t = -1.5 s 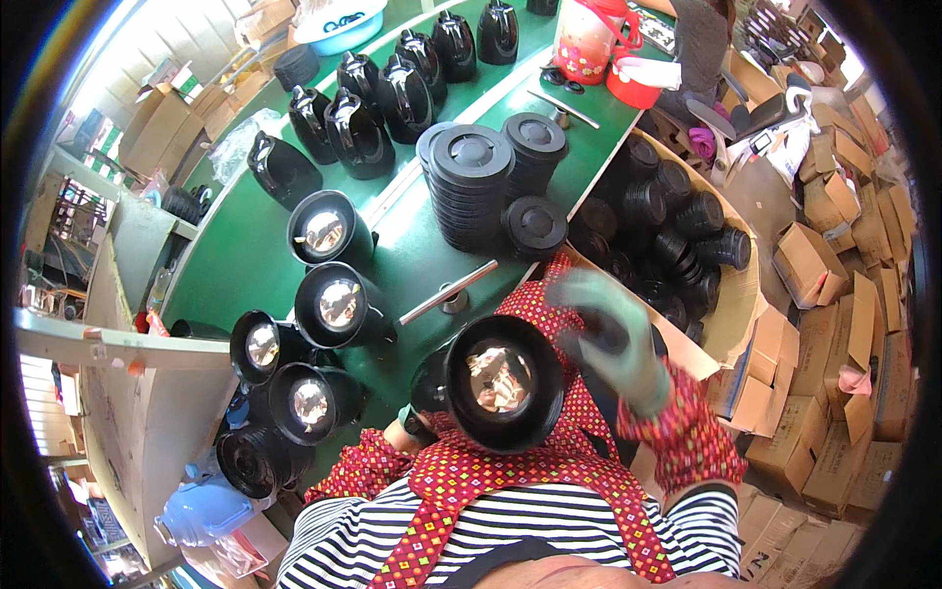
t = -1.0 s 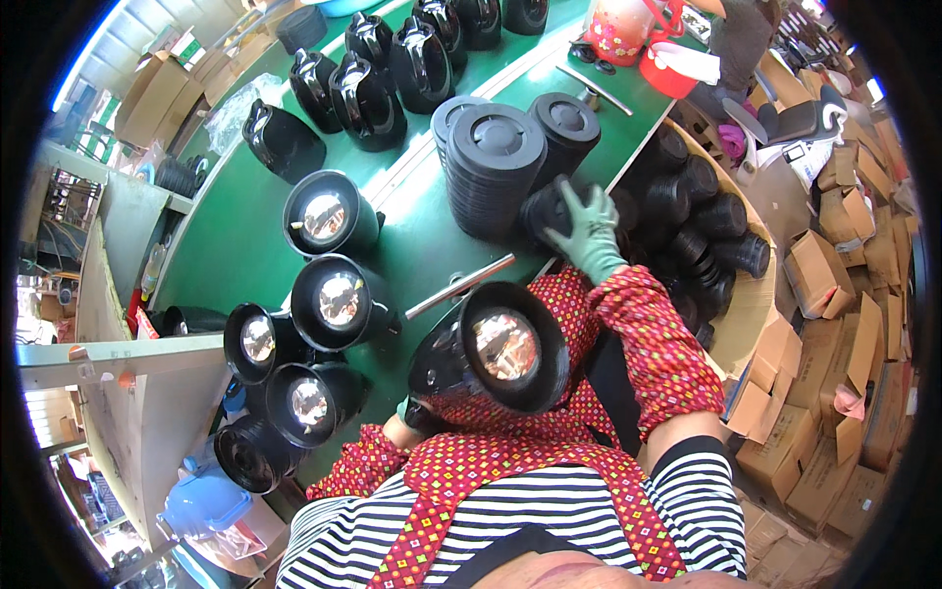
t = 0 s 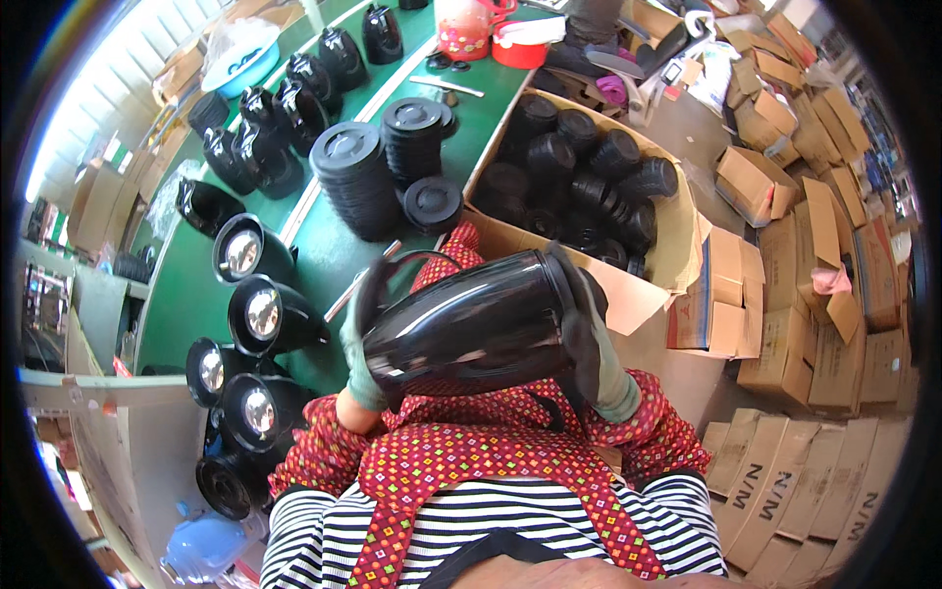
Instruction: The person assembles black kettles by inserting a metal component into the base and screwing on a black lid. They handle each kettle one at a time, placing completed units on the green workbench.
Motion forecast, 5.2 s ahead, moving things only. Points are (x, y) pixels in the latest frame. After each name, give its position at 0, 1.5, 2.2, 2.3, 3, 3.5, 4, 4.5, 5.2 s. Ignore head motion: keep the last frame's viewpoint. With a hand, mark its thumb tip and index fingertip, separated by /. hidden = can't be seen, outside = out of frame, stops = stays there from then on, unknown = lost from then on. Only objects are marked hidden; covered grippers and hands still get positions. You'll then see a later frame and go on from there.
glossy black kettle: (468, 324) (472, 327) (468, 327) (476, 308) (463, 316) (468, 309) (553, 300) (505, 348) (537, 318)
round black screw-on lid: (567, 309) (572, 321) (578, 325) (588, 313) hidden hidden (622, 264) (522, 302) hidden
metal T-handle wrench: (361, 283) (361, 283) (361, 283) (361, 283) (361, 283) (361, 283) (361, 283) (377, 278) (535, 219)
left hand: (431, 329)/(396, 269) (434, 323)/(383, 235) (447, 319)/(456, 286) (422, 287)/(434, 259) (443, 351)/(451, 253) (457, 356)/(473, 313) (458, 369)/(456, 311) (372, 304)/(369, 269) (526, 264)/(551, 230)
right hand: (561, 314)/(540, 259) (578, 281)/(524, 259) (548, 380)/(547, 291) (582, 306)/(569, 249) (494, 367)/(467, 301) (505, 355)/(470, 318) (612, 267)/(600, 253) (508, 313)/(517, 293) (506, 252)/(493, 234)

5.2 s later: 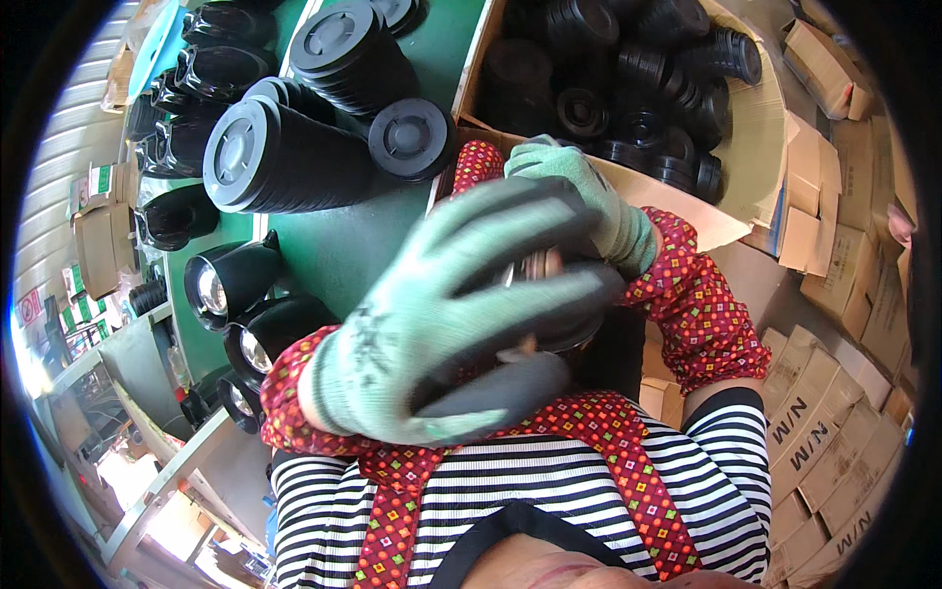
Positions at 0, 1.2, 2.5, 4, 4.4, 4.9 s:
glossy black kettle: (567, 317) (552, 357) (529, 356) (189, 191) (203, 189) (206, 186)
glossy black kettle: (231, 280) (231, 280) (231, 280) (231, 280) (225, 273) (148, 280)
round black screw-on lid: hidden (547, 333) (536, 290) hidden hidden hidden
metal T-handle wrench: (533, 287) (526, 295) (435, 165) (360, 233) stops
left hand: (519, 362)/(573, 271) (520, 310)/(501, 211) (420, 209)/(410, 173) (180, 199)/(193, 196) (212, 217)/(212, 206) (149, 354)/(150, 320)
right hand: (520, 213)/(497, 187) (507, 239)/(505, 217) (546, 341)/(560, 250) (282, 299)/(261, 275) (268, 258)/(238, 268) (201, 272)/(175, 273)

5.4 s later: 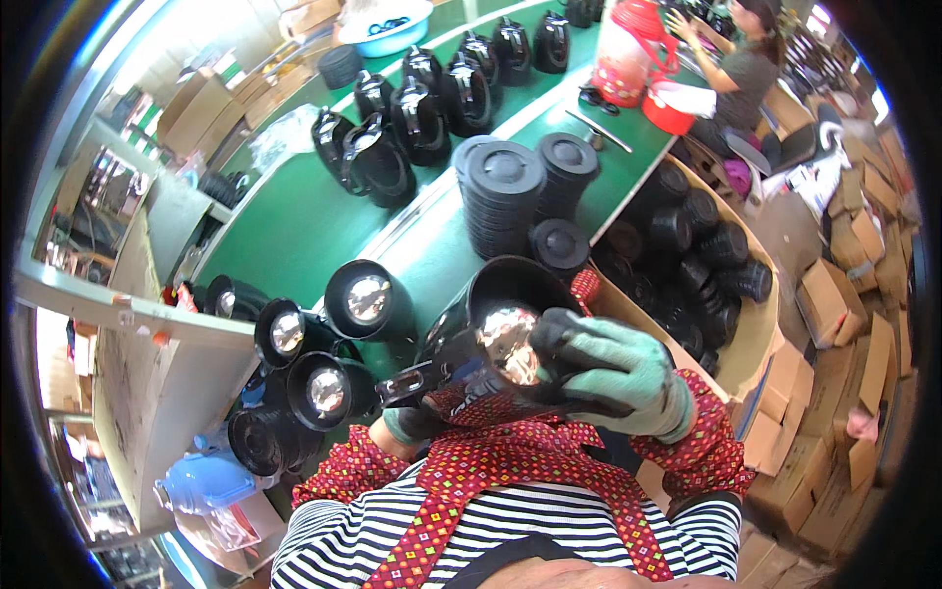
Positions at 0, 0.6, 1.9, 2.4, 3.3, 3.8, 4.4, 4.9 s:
glossy black kettle: (486, 339) (471, 345) (574, 373) (592, 372) (588, 383) (578, 360) (590, 367) (605, 376)
round black screw-on lid: (559, 243) (554, 244) (651, 378) (671, 386) (674, 401) hidden hidden hidden
left hand: (459, 352)/(492, 327) (474, 344)/(498, 325) (519, 362)/(518, 325) (538, 368)/(536, 326) (534, 343)/(569, 338) (546, 326)/(543, 298) (561, 420)/(596, 363) (587, 417)/(622, 383)
right hand: (563, 413)/(570, 384) (540, 266)/(555, 216) (663, 344)/(619, 326) (694, 349)/(635, 331) (642, 450)/(668, 371) (618, 358)/(610, 331) (615, 411)/(604, 369) (651, 386)/(642, 343)

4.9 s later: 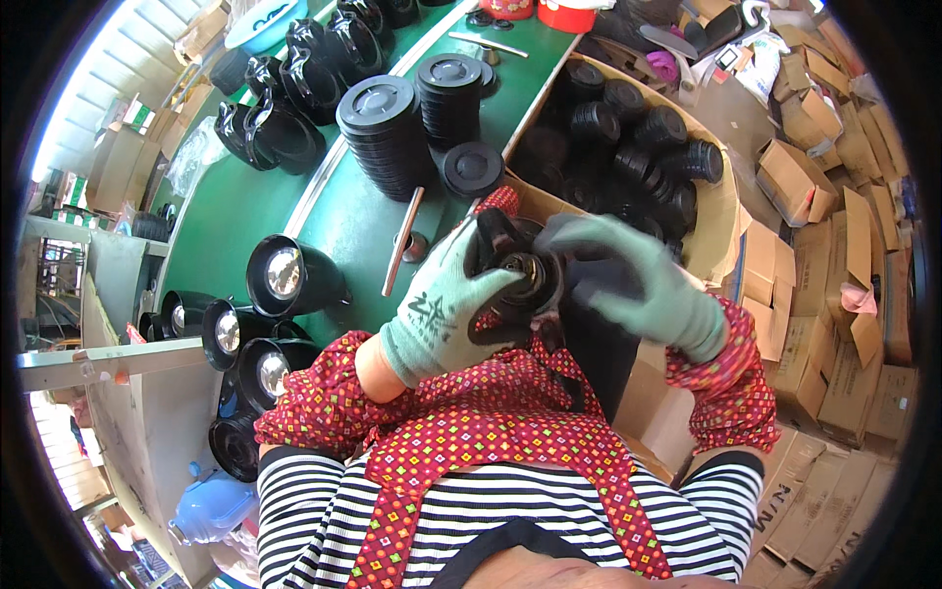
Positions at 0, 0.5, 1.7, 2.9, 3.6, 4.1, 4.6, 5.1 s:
glossy black kettle: (521, 275) (557, 304) hidden (579, 261) stops
round black screw-on lid: hidden (585, 251) hidden (561, 250) stops
metal T-handle wrench: (405, 241) (405, 241) hidden (554, 243) (556, 242) (558, 241) (560, 252) (488, 195)
left hand: (521, 329)/(543, 279) (459, 318)/(462, 267) (625, 293)/(634, 269) (537, 227)/(553, 201) (610, 265)/(633, 221) (646, 320)/(650, 293) (566, 293)/(540, 290) (499, 190)/(518, 151)
right hand: (584, 276)/(556, 229) (590, 232)/(583, 240) (540, 243)/(527, 221) (579, 258)/(575, 219) (516, 232)/(492, 203) (532, 242)/(524, 206) (558, 253)/(551, 237) (587, 203)/(579, 175)

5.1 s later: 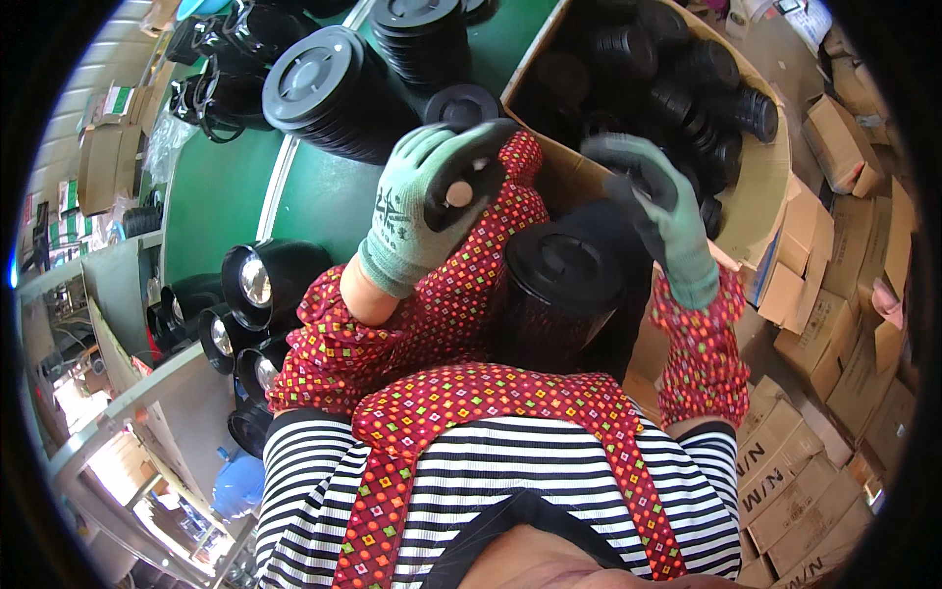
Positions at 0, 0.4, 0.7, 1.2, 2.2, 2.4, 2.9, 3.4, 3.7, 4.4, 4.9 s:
glossy black kettle: (556, 302) (547, 337) (573, 349) (564, 360) (530, 312) (530, 308) (542, 322) (511, 314) (534, 321) (561, 349) (551, 325)
round black screw-on lid: (564, 265) (574, 270) (624, 289) (585, 274) (548, 253) (547, 244) (554, 270) (523, 252) (550, 254) (596, 294) (586, 271)
metal T-handle wrench: (459, 194) (392, 215) stops
left hand: (480, 175)/(502, 125) (441, 212)/(446, 173) (440, 216)/(431, 179) (565, 346)/(524, 201) (489, 171)/(492, 123) (406, 145)/(459, 110) (461, 151)/(541, 153) (454, 176)/(530, 199) (487, 186)/(541, 195) (439, 141)/(488, 114) (541, 184)/(595, 197)
right hand: (602, 192)/(595, 147) (563, 325)/(594, 252) (614, 355)/(648, 280) (663, 270)/(619, 249) (633, 244)/(630, 197) (655, 234)/(624, 185) (605, 265)/(583, 253) (747, 267)/(773, 228) (593, 268)/(595, 234) (659, 301)/(613, 290) (740, 340)/(755, 289)

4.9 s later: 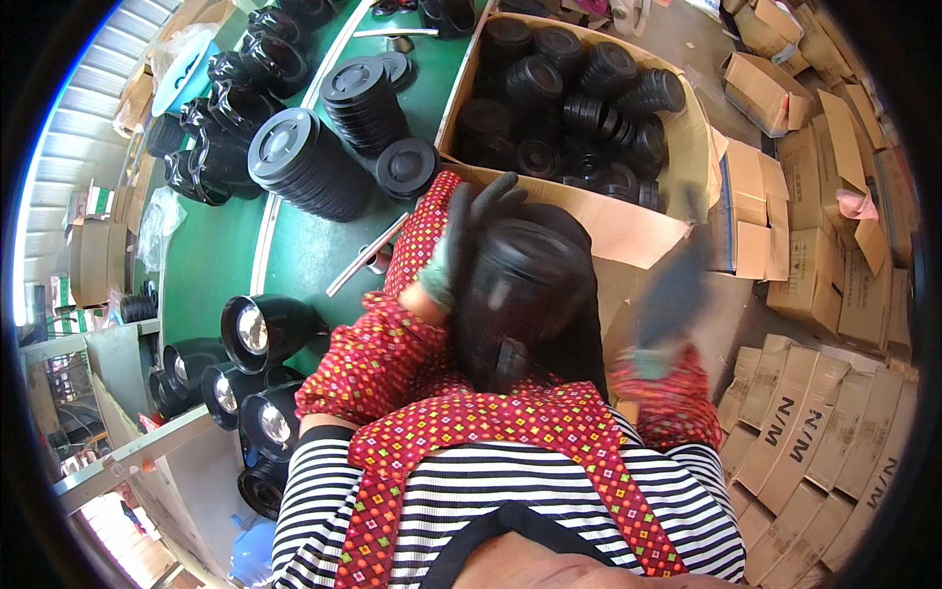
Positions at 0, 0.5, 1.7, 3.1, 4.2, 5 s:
glossy black kettle: (515, 302) (529, 310) (365, 10) (340, 18) stops
glossy black kettle: (190, 364) (190, 364) (190, 364) (190, 364) (333, 230) (424, 270)
round black screw-on lid: (533, 250) (568, 261) hidden hidden hidden hidden
left hand: (473, 188)/(525, 194) (465, 291)/(479, 228) outside (187, 286)/(165, 288) (274, 354)/(275, 329) (405, 308)/(405, 251)
right hand: (681, 243)/(674, 198) (571, 302)/(575, 243) (478, 144)/(459, 153) (408, 138)/(336, 173) (376, 319)/(314, 284) (449, 366)/(456, 307)

